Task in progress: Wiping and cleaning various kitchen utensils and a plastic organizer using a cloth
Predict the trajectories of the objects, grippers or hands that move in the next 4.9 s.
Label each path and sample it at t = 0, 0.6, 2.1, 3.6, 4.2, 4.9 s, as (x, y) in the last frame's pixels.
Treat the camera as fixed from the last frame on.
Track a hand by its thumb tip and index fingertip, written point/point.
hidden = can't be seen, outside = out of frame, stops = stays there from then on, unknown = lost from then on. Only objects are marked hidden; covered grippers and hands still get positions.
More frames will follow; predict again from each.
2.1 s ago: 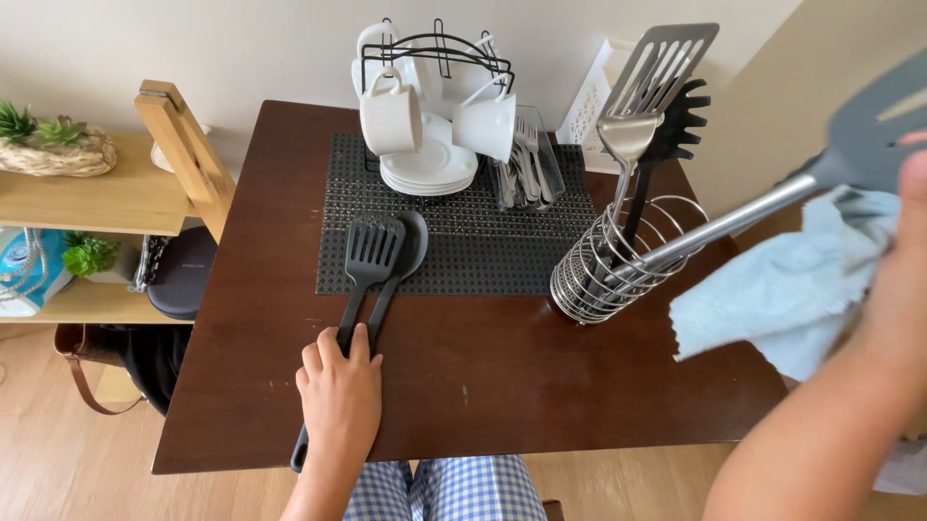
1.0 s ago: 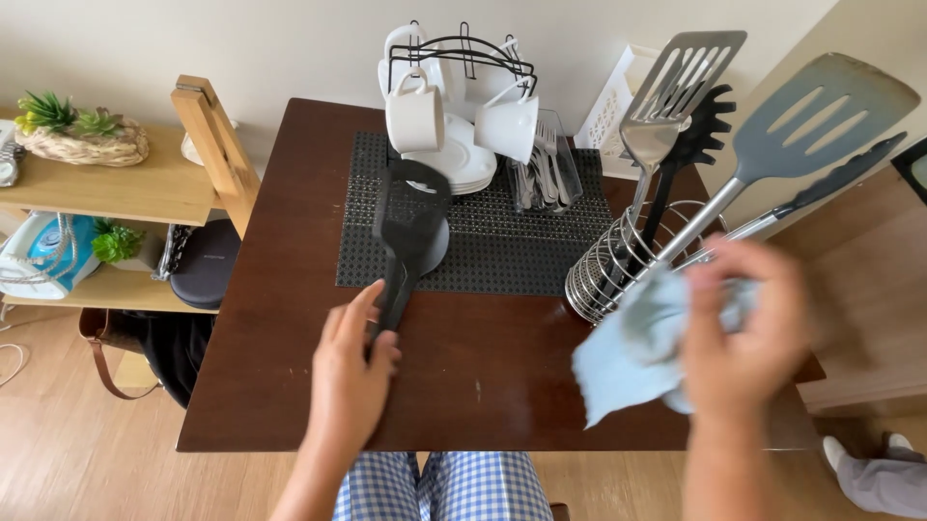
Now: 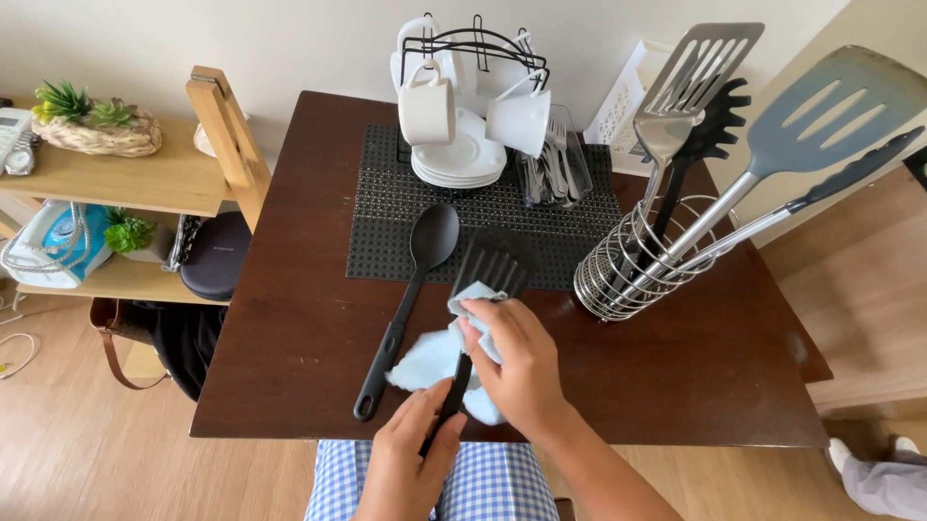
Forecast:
light blue cloth: (452, 352) (480, 341) (506, 360) (493, 344) (497, 326) (443, 394)
black slotted spatula: (475, 333) (487, 330) (503, 367) (476, 338) (508, 284) (477, 264)
left hand: (461, 421)/(455, 380) (465, 430)/(459, 389) (472, 458)/(489, 408) (449, 409)/(463, 366) (455, 415)/(453, 369) (389, 382)/(436, 398)
right hand: (466, 318)/(465, 300) (485, 320)/(479, 321) (530, 309)/(526, 302) (503, 239)/(505, 242) (536, 265)/(521, 253) (421, 401)/(429, 352)

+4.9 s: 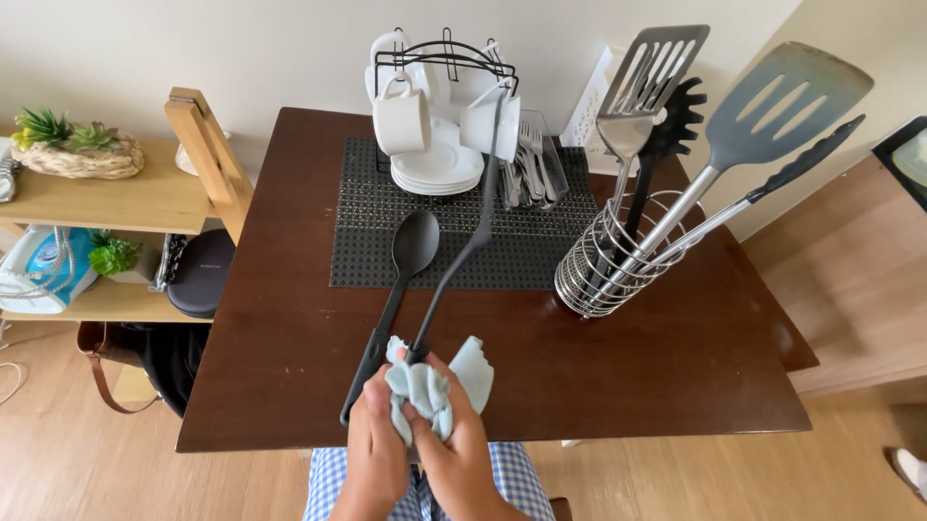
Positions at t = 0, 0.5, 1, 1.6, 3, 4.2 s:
light blue cloth: (429, 391) (457, 372) (479, 367) (554, 331) (879, 158) (860, 277)
black slotted spatula: (458, 263) (509, 228) (526, 219) (564, 272) (786, 133) (625, 174)
black serving spoon: (391, 307) (391, 307) (391, 307) (391, 307) (399, 293) (413, 289)
left hand: (376, 382)/(424, 397) (431, 404)/(430, 382) (435, 421)/(436, 381) (444, 445)/(455, 417) (400, 366)/(382, 335) (400, 368)/(409, 351)
right hand: (407, 399)/(414, 351) (440, 356)/(430, 342) (463, 337)/(447, 320) (582, 248)/(566, 246) outside outside

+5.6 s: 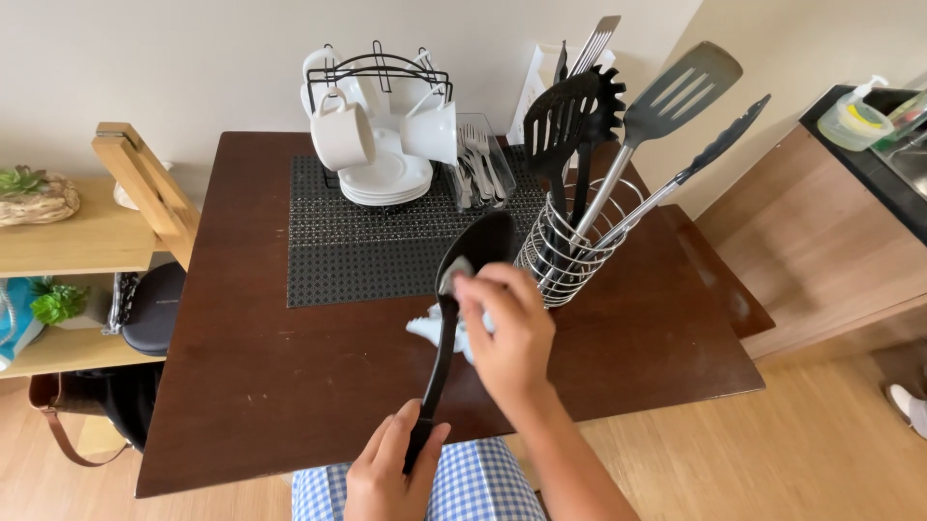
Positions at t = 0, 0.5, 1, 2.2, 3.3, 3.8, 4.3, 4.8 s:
light blue cloth: (449, 321) (457, 347) (457, 349) (460, 334) (456, 384) (432, 389) (421, 324) (388, 335)
black serving spoon: (448, 336) (444, 347) (445, 353) (451, 371) (466, 306) (417, 252) (440, 116) (319, 71)
left hand: (441, 428)/(417, 403) (429, 441)/(411, 419) (431, 448)/(412, 424) (445, 468)/(441, 398) (409, 450)/(429, 434) (396, 397)/(413, 377) (362, 284)/(357, 311) (343, 116)/(365, 144)
right hand: (465, 289)/(462, 286) (468, 283)/(464, 283) (470, 284)/(463, 286) (458, 268)/(452, 269) (452, 304)/(425, 315) (409, 360)/(398, 325) (419, 279)/(398, 268) (374, 286)/(390, 294)

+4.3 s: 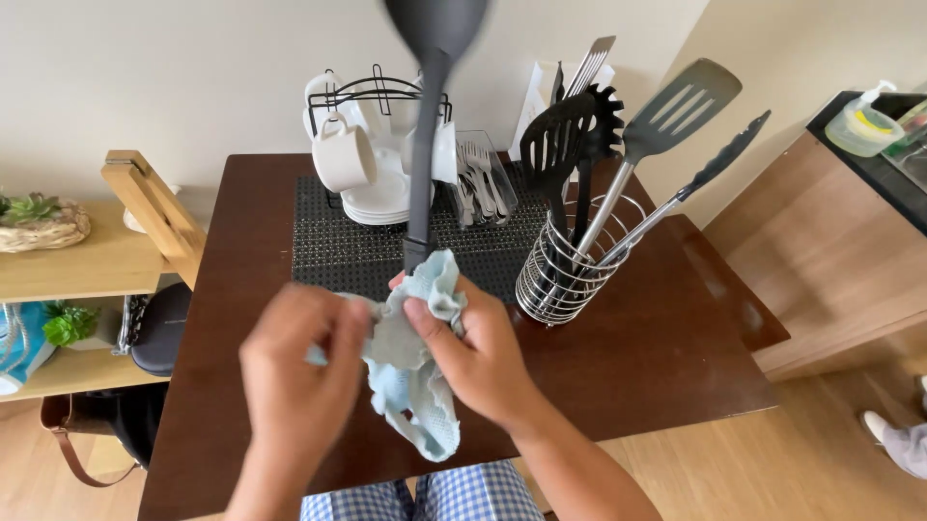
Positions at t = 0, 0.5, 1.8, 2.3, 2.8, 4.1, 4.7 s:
light blue cloth: (410, 355) (379, 363) (691, 318) hidden hidden (600, 344) (506, 383)
black slotted spatula: (553, 188) (553, 188) (553, 188) (553, 188) (553, 188) (445, 215) (53, 112)
black serving spoon: (424, 145) (304, 101) (598, 325) (712, 153) hidden (513, 242) (163, 125)
gray spatula with steel handle: (629, 165) (629, 165) (629, 165) (629, 165) (629, 165) (555, 189) (171, 44)
wire utensil holder with utensils: (571, 265) (571, 265) (571, 265) (571, 265) (571, 265) (504, 295) (220, 202)
left hand: (351, 313)/(346, 341) (328, 146)/(351, 173) (539, 413)/(562, 384) (580, 291)/(577, 255) (594, 294)/(571, 227) (516, 296)/(465, 290) (209, 168)/(155, 186)
right hand: (407, 310)/(388, 297) (364, 314)/(383, 320) (734, 265)/(723, 268) unknown

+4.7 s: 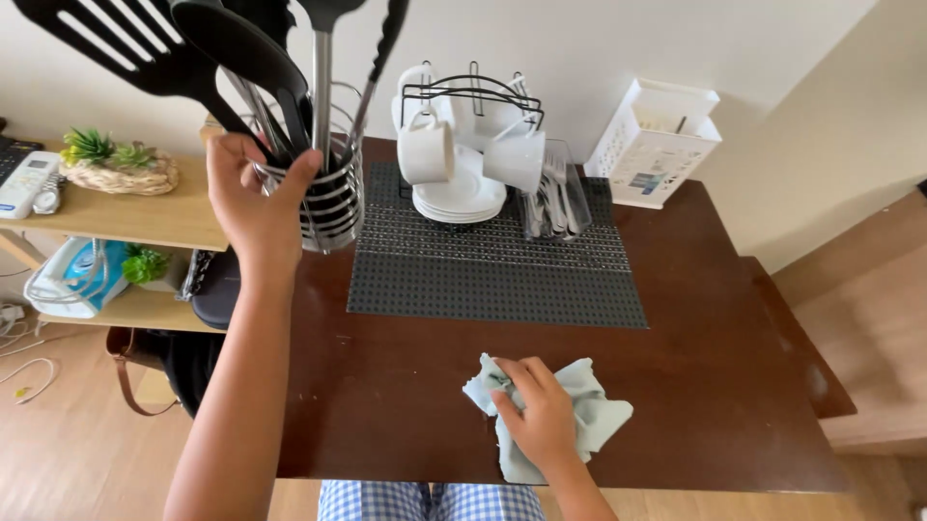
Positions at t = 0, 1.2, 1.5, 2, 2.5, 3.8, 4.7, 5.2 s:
light blue cloth: (558, 412) (560, 402) (553, 408) (450, 422) (374, 386) (462, 291) (633, 275) (636, 295)
black slotted spatula: (196, 84) (283, 47) (290, 59) stops
black serving spoon: (287, 109) (332, 60) (349, 94) stops
gray spatula with steel handle: (323, 36) (356, 20) (361, 68) stops
wire utensil holder with utensils: (314, 185) (343, 139) stops
left hand: (315, 153)/(266, 165) (353, 103)/(313, 80) (335, 109)/(262, 84) (406, 416)/(425, 391) (329, 362)/(254, 327) (371, 294)/(337, 295) (431, 271)/(412, 256) (397, 224)/(374, 208)
right hand: (495, 388)/(496, 362) (495, 378)/(496, 358) (515, 374)/(512, 367) (470, 439)/(472, 354) (401, 411)/(430, 351) (457, 272)/(462, 253) (628, 244)/(650, 223) (580, 220)/(587, 199)

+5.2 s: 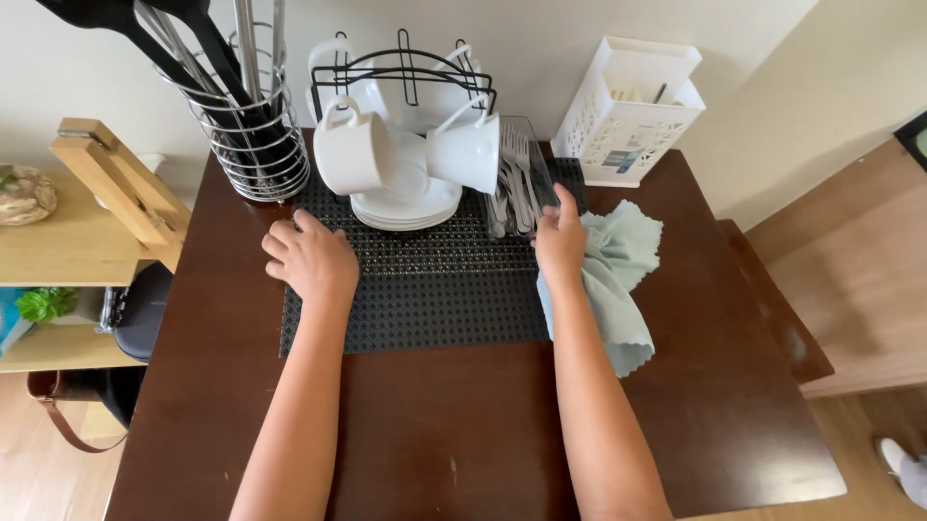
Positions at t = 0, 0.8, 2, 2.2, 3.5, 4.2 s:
black rack with white cups and saucers: (406, 145) (404, 145) (401, 177) (398, 185) stops
clear plastic tray with cutlery: (517, 185) (516, 194) (538, 205) (538, 205) (524, 213) (523, 210)
left hand: (336, 236)/(304, 220) (327, 162)/(319, 134) (327, 188)/(314, 160) (325, 197)/(305, 167) (323, 278)/(318, 262) (344, 281)/(332, 261)
right hand: (549, 216)/(555, 190) (554, 171)/(550, 153) (500, 151)/(480, 126) (499, 156)/(480, 127) (547, 266)/(562, 280) (538, 278)/(550, 254)

